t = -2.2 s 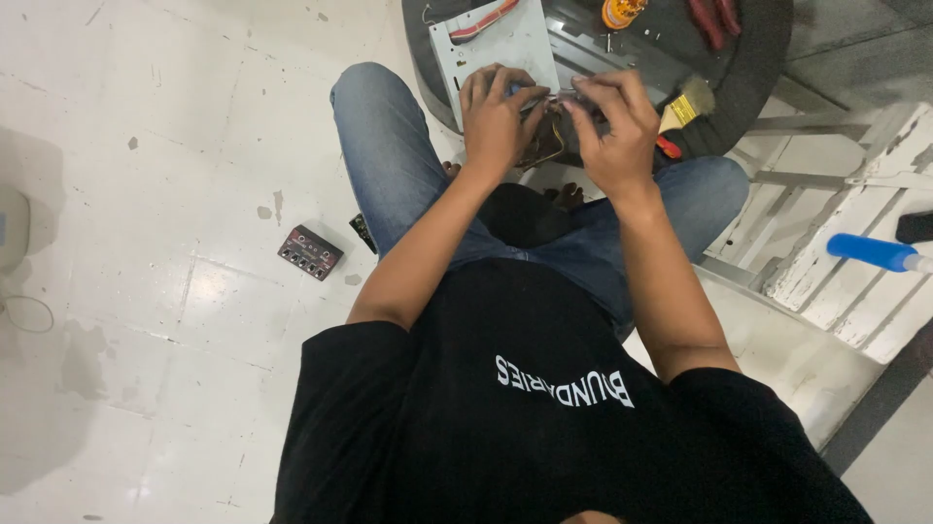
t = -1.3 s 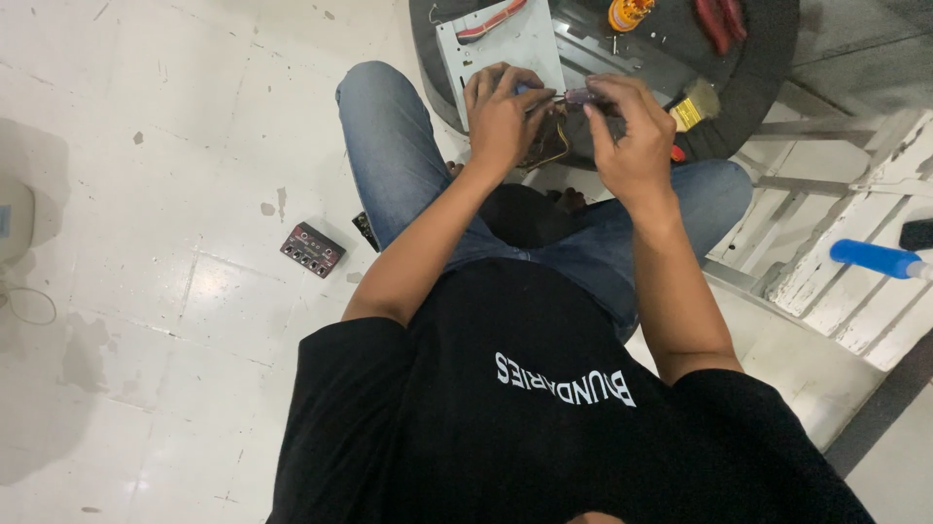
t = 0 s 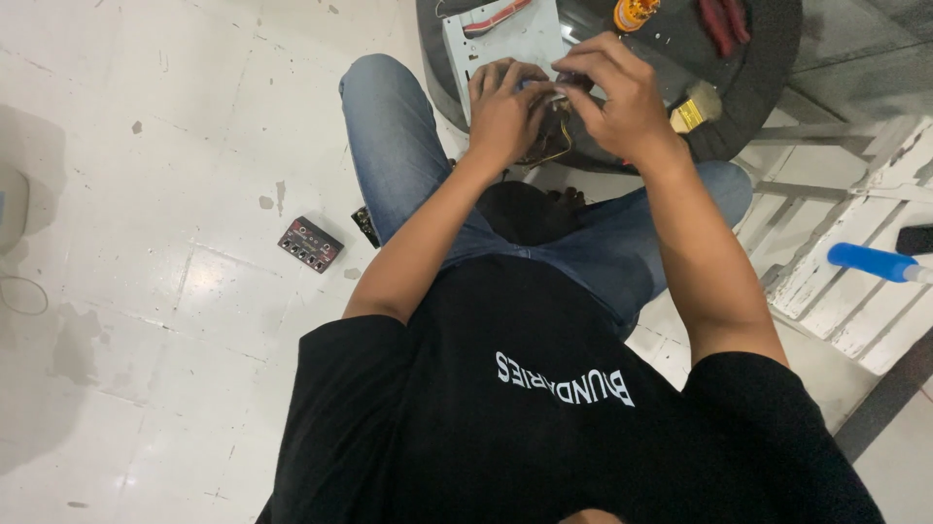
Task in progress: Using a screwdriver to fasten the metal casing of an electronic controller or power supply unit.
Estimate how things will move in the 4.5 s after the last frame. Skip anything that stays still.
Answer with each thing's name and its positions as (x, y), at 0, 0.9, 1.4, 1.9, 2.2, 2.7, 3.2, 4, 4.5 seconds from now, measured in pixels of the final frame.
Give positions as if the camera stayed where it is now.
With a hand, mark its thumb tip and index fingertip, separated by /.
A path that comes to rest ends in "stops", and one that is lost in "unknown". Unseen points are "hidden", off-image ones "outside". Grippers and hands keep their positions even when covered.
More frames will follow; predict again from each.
right hand: (564, 87)/(560, 66) (576, 106)/(584, 93) (574, 105)/(577, 89) (572, 101)/(570, 83) (566, 102)/(574, 89) (580, 101)/(564, 78) (559, 73)/(554, 52) (567, 76)/(557, 58) (582, 98)/(563, 71)

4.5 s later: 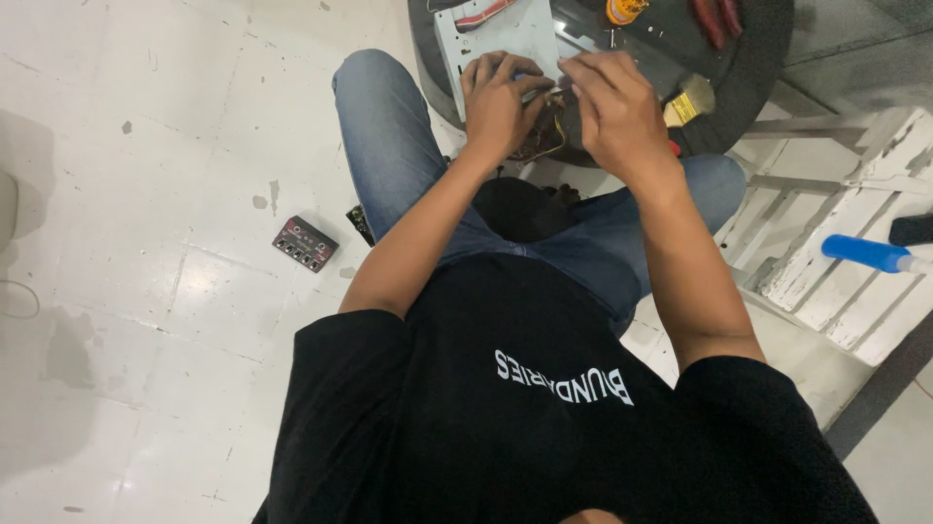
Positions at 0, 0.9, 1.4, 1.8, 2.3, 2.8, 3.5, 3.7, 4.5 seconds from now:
right hand: (580, 90)/(560, 63) (569, 103)/(562, 73) (581, 100)/(577, 78) (582, 91)/(585, 69) (572, 91)/(586, 79) (569, 85)/(590, 81) (572, 92)/(576, 74) (572, 97)/(568, 73) (556, 77)/(536, 64)

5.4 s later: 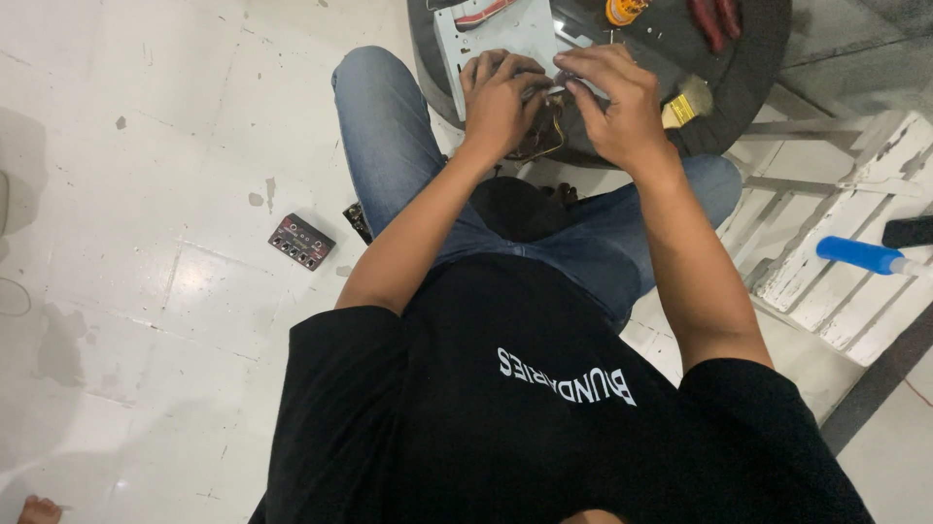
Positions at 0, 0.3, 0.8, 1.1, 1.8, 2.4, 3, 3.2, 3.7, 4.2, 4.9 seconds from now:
screwdriver with translucent purple handle and red collar: (570, 77) (564, 91) (575, 77) (559, 87) (559, 86) (561, 91) (558, 93) (574, 91) (623, 104) (601, 130) (632, 84)
left hand: (541, 96)/(546, 84) (540, 96)/(543, 83) (542, 96)/(541, 84) (543, 96)/(539, 81) (538, 98)/(541, 79) (537, 98)/(539, 81) (547, 103)/(543, 74) (540, 105)/(545, 59) (557, 98)/(562, 69) (563, 90)/(565, 72) (556, 95)/(564, 60)
right hand: (569, 86)/(558, 60) (575, 96)/(553, 77) (559, 84)/(562, 51) (555, 97)/(542, 67) (550, 93)/(536, 77) (547, 98)/(540, 78) (560, 90)/(541, 72) (572, 91)/(568, 69) (631, 91)/(641, 61) (604, 120)/(609, 103) (632, 87)/(657, 65)

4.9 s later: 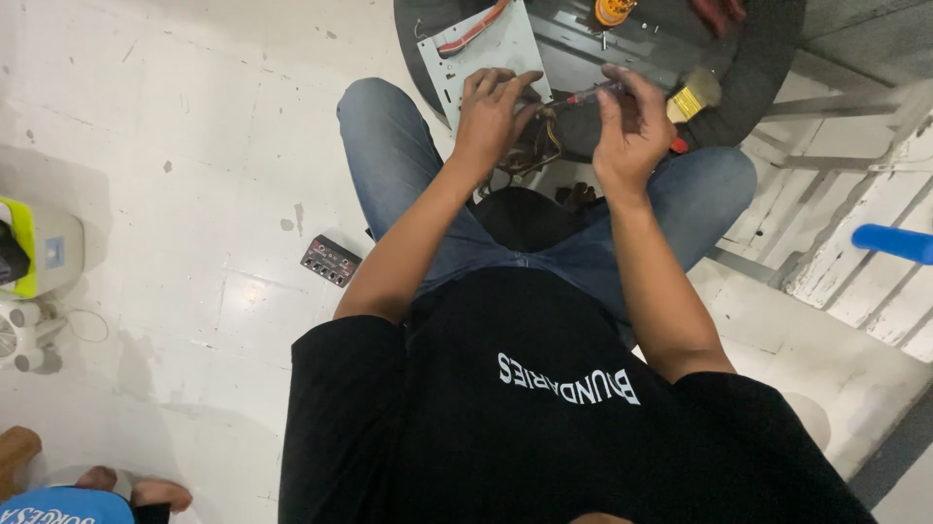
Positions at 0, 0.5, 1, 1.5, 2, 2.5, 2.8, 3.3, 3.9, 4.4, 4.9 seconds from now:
screwdriver with translucent purple handle and red collar: (598, 93) (591, 92) (589, 98) (596, 95) (614, 94) (628, 98) (636, 105) (631, 113) (599, 71) (572, 90) (568, 92)
left hand: (534, 106)/(536, 72) (532, 108)/(535, 75) (532, 106)/(534, 75) (536, 105)/(536, 74) (511, 87)/(514, 78) (537, 113)/(529, 97) (544, 119)/(536, 104) (553, 123)/(550, 109) (549, 93)/(546, 83) (537, 105)/(536, 97) (526, 111)/(528, 96)
right hand: (599, 95)/(619, 72) (598, 91)/(614, 70) (597, 99)/(614, 80) (610, 96)/(627, 77) (648, 93)/(658, 77) (667, 98)/(694, 82) (672, 104)/(700, 90) (645, 110)/(684, 100) (605, 75)/(621, 46) (575, 92)/(582, 71) (562, 98)/(571, 80)

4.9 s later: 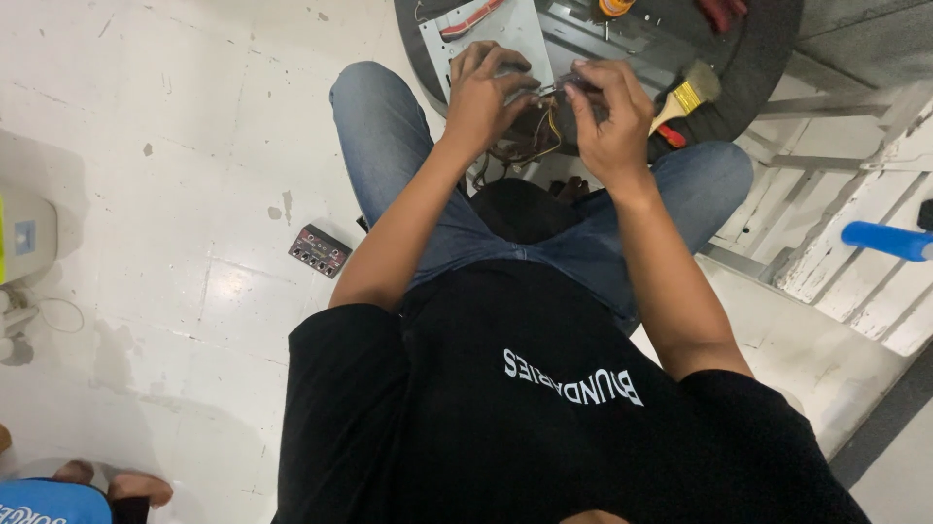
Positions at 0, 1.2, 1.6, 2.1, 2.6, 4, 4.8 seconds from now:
screwdriver with translucent purple handle and red collar: (574, 82) (563, 89) stops
right hand: (568, 88)/(579, 69) (566, 101)/(561, 85) (567, 95)/(567, 75) (560, 94)/(563, 74) (560, 94)/(562, 72) (569, 103)/(566, 85) (557, 91)/(571, 81)

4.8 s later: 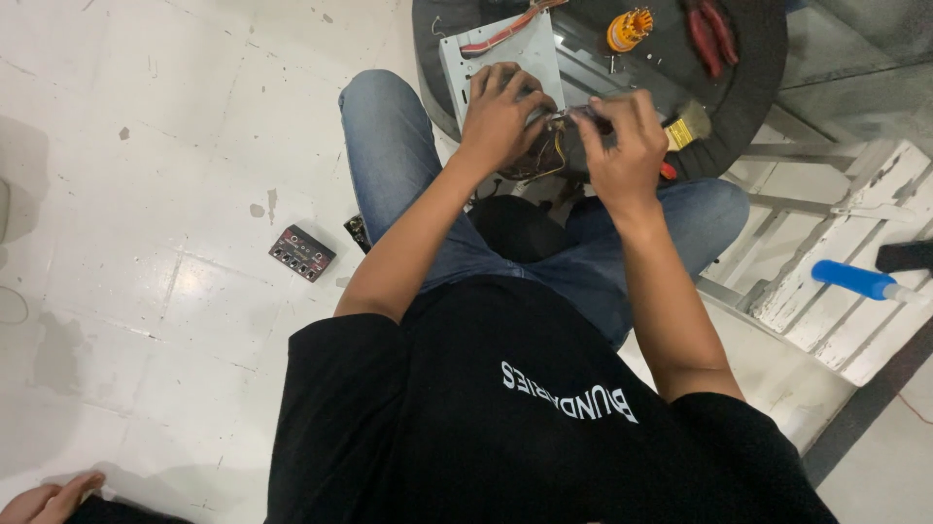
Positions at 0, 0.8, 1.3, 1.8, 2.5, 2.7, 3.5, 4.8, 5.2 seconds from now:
screwdriver with translucent purple handle and red collar: (582, 114) (575, 109) (566, 111) (562, 120) (572, 103) (566, 106) (565, 92) (551, 124) (571, 116)
right hand: (577, 114)/(592, 106) (567, 112)/(575, 99) (576, 116)/(552, 102) (550, 126)/(571, 120) (556, 109)/(561, 87) (556, 113)/(550, 94) (556, 98)/(552, 76) (548, 138)/(542, 113) (563, 123)/(569, 105)

